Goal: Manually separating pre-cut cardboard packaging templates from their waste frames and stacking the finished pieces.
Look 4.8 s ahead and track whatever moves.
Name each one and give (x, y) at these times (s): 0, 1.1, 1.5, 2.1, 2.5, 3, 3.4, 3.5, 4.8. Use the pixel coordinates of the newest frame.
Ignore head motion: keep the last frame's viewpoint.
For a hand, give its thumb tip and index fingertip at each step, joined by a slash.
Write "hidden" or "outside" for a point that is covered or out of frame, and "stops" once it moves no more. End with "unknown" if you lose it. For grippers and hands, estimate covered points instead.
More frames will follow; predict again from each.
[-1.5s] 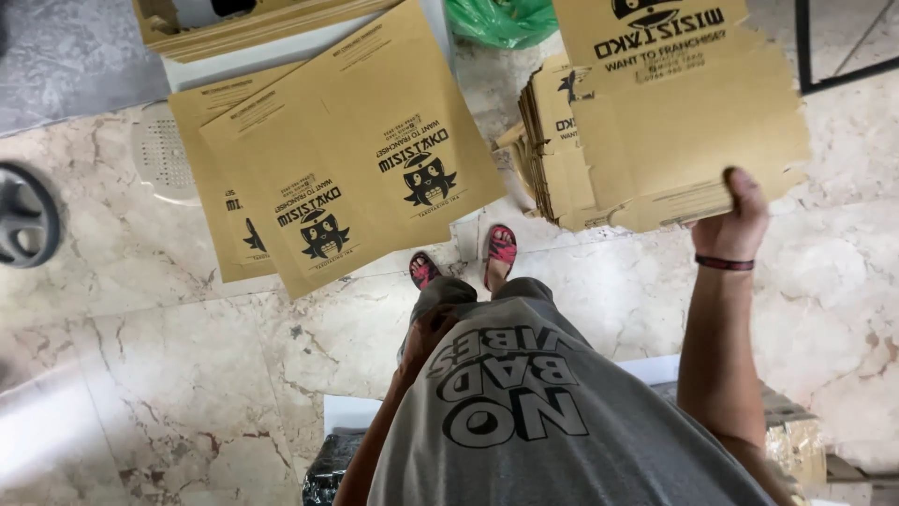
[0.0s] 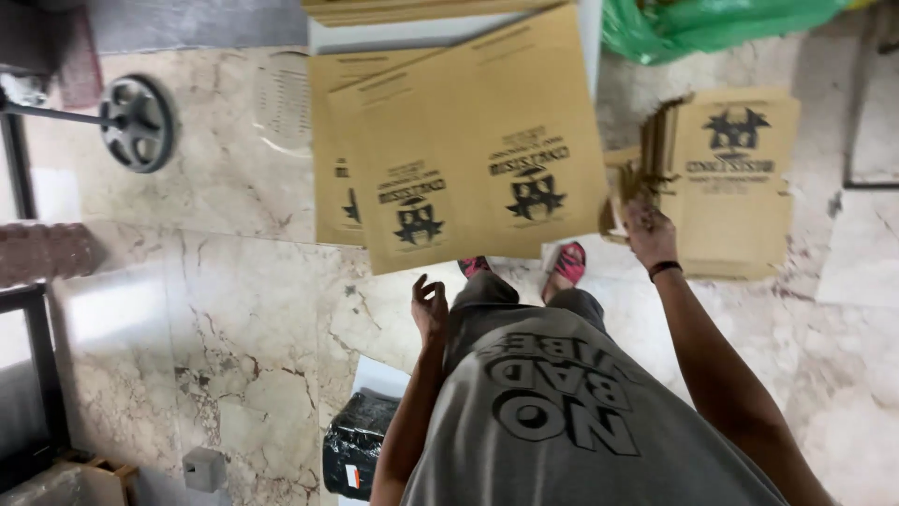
pre-cut cardboard sheets with two logos: (466, 138) (428, 145) (434, 147) (436, 148) (440, 150) (439, 155) (433, 150) (435, 153) (443, 150)
left hand: (438, 282)/(423, 275) (319, 222)/(306, 210) (326, 234)/(323, 221) (319, 230)/(325, 220) (321, 232)/(322, 218) (314, 214)/(310, 208) (309, 166)/(302, 139) (313, 131)/(304, 100) (339, 90)/(343, 65)
right hand: (629, 210)/(632, 216) (549, 221)/(557, 216) (544, 232)/(559, 226) (524, 213)/(552, 245) (529, 217)/(560, 245) (535, 228)/(547, 235) (519, 222)/(541, 228) (525, 226)/(542, 225) unknown

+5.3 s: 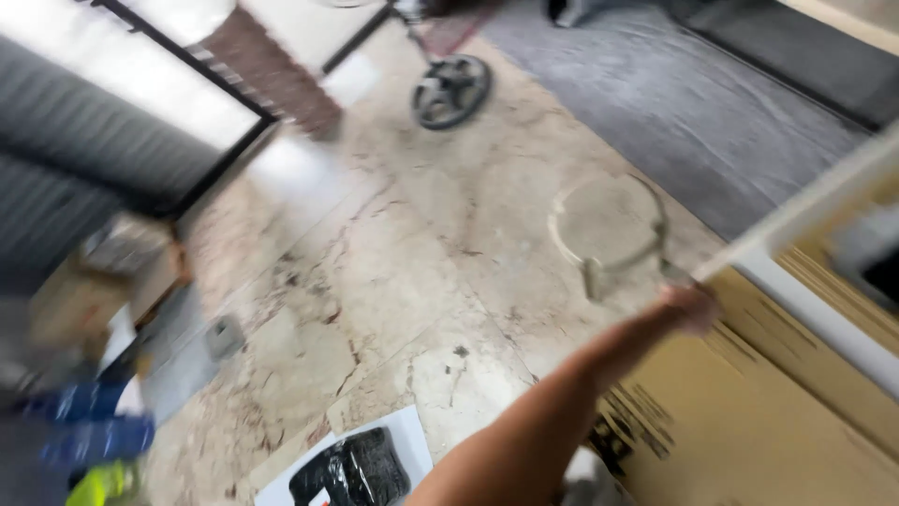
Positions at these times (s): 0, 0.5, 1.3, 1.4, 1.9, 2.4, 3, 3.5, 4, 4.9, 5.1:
pre-cut cardboard sheets with two logos: (730, 429) (708, 450) (747, 460) (748, 465) (731, 456) (736, 458) (762, 465) (756, 466) (757, 459) (772, 457) (784, 467)
left hand: (689, 312)/(693, 310) (694, 316)/(719, 311) outside outside outside outside outside outside outside outside outside

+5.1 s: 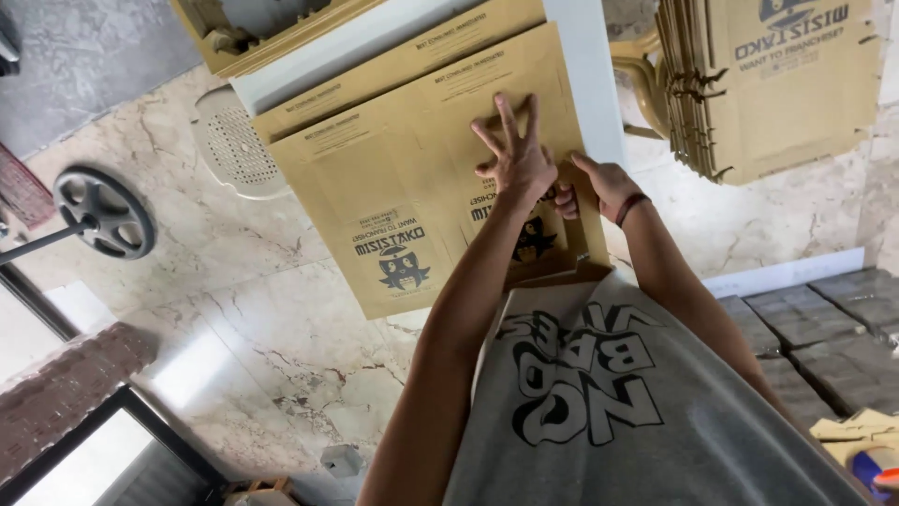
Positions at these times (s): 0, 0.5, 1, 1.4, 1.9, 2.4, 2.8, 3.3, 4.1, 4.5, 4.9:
pre-cut cardboard sheets with two logos: (442, 169) (445, 166) (434, 184) (448, 188) (448, 188) (456, 177) (471, 205) (456, 203) (444, 209) (436, 217) (442, 210)
left hand: (548, 162)/(531, 103) (549, 149)/(520, 92) (557, 154)/(521, 98) (546, 162)/(526, 99) (545, 173)/(517, 111) (349, 139)/(316, 95) (340, 151)/(318, 116) (384, 244)/(380, 201) (438, 284)/(435, 240) (432, 295)/(428, 246) (463, 274)/(470, 216)
right hand: (548, 155)/(558, 179) (580, 143)/(577, 177) (566, 144)/(567, 186) (579, 153)/(558, 177) (618, 202)/(630, 188) (477, 275)/(481, 269) (456, 295)/(465, 292) (423, 309)/(430, 302) (423, 305)/(433, 305) (425, 313)/(440, 311) (466, 284)/(462, 295)

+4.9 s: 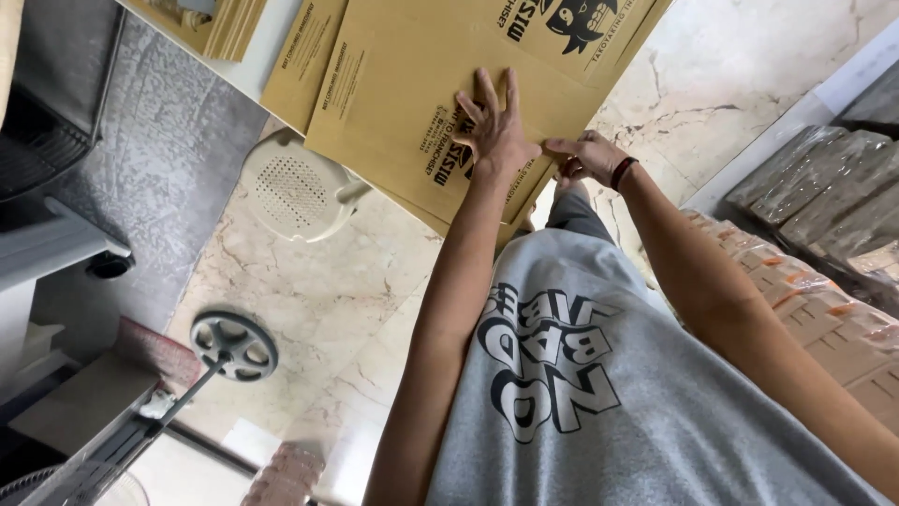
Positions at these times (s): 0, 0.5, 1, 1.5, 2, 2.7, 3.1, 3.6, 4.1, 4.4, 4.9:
pre-cut cardboard sheets with two logos: (475, 82) (486, 53) (491, 45) (475, 47) (466, 53) (447, 26) (460, 29) (423, 55) (414, 48) (418, 48) (410, 62)
left hand: (537, 150)/(507, 70) (522, 154)/(507, 78) (516, 125)/(457, 69) (478, 125)/(421, 96) (471, 221)/(488, 216) (456, 192)/(475, 196) (411, 188)/(446, 182) (400, 183)/(435, 177) (405, 180)/(430, 184) (403, 179)/(419, 180) (387, 188)/(404, 199)
right hand: (544, 144)/(549, 166) (532, 148)/(542, 153) (547, 135)/(546, 141) (537, 129)/(543, 133) (527, 223)/(530, 207) (460, 203)/(493, 189) (418, 170)/(453, 156) (390, 194)/(428, 170) (391, 192)/(425, 177) (396, 180)/(425, 176) (385, 189)/(415, 179)

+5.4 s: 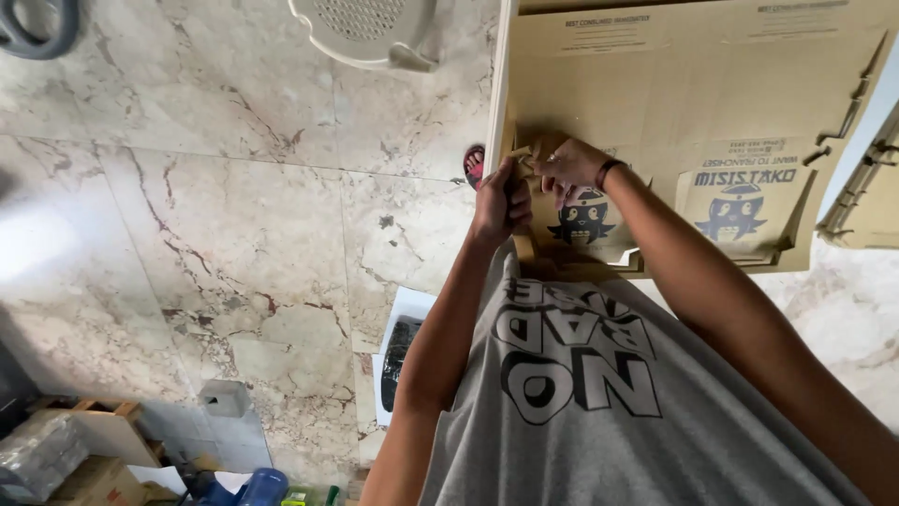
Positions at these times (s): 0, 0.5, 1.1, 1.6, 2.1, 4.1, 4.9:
left hand: (506, 157)/(518, 180) (540, 136)/(555, 167) (544, 134)/(537, 149) (503, 150)/(508, 136) (516, 149)/(511, 147) (580, 251)/(590, 236) (589, 222)/(557, 249)
right hand: (532, 163)/(546, 189) (528, 138)/(542, 152) (570, 144)/(530, 171) (539, 171)/(547, 179) (537, 189)/(541, 182) (655, 214)/(661, 228) (674, 177)/(638, 204)

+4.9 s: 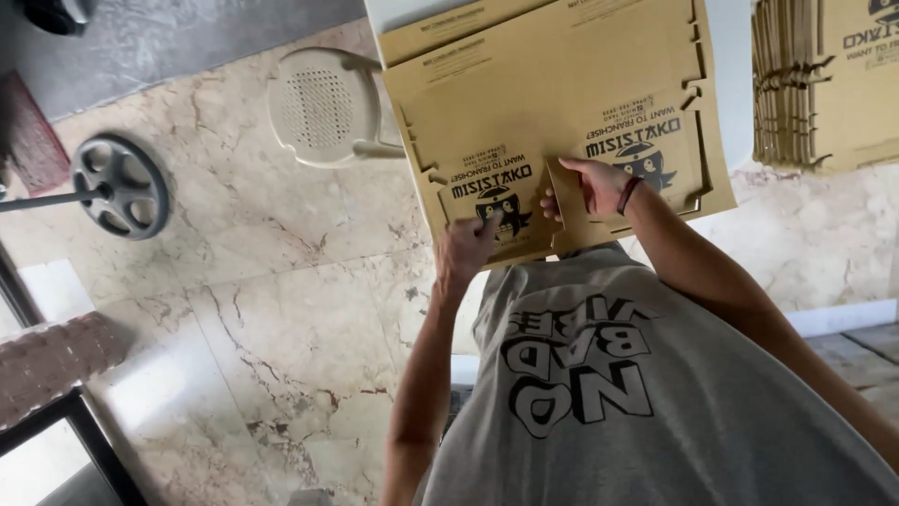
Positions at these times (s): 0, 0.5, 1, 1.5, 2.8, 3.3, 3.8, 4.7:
pre-cut cardboard sheets with two logos: (555, 124) (552, 116) (558, 112) (557, 118) (549, 121) (549, 124) (554, 124) (566, 93)
left hand: (505, 220)/(487, 252) (505, 140)/(474, 103) (529, 137)/(474, 91) (529, 140)/(475, 92) (560, 150)/(551, 170) (551, 142)/(573, 159) (575, 135)/(578, 149) (562, 85)/(590, 119)
right hand: (549, 158)/(538, 191) (551, 151)/(539, 176) (551, 146)/(542, 164) (559, 147)/(551, 164) (565, 164)/(586, 189) (560, 130)/(586, 155) (568, 135)/(589, 144) (561, 120)/(585, 144)

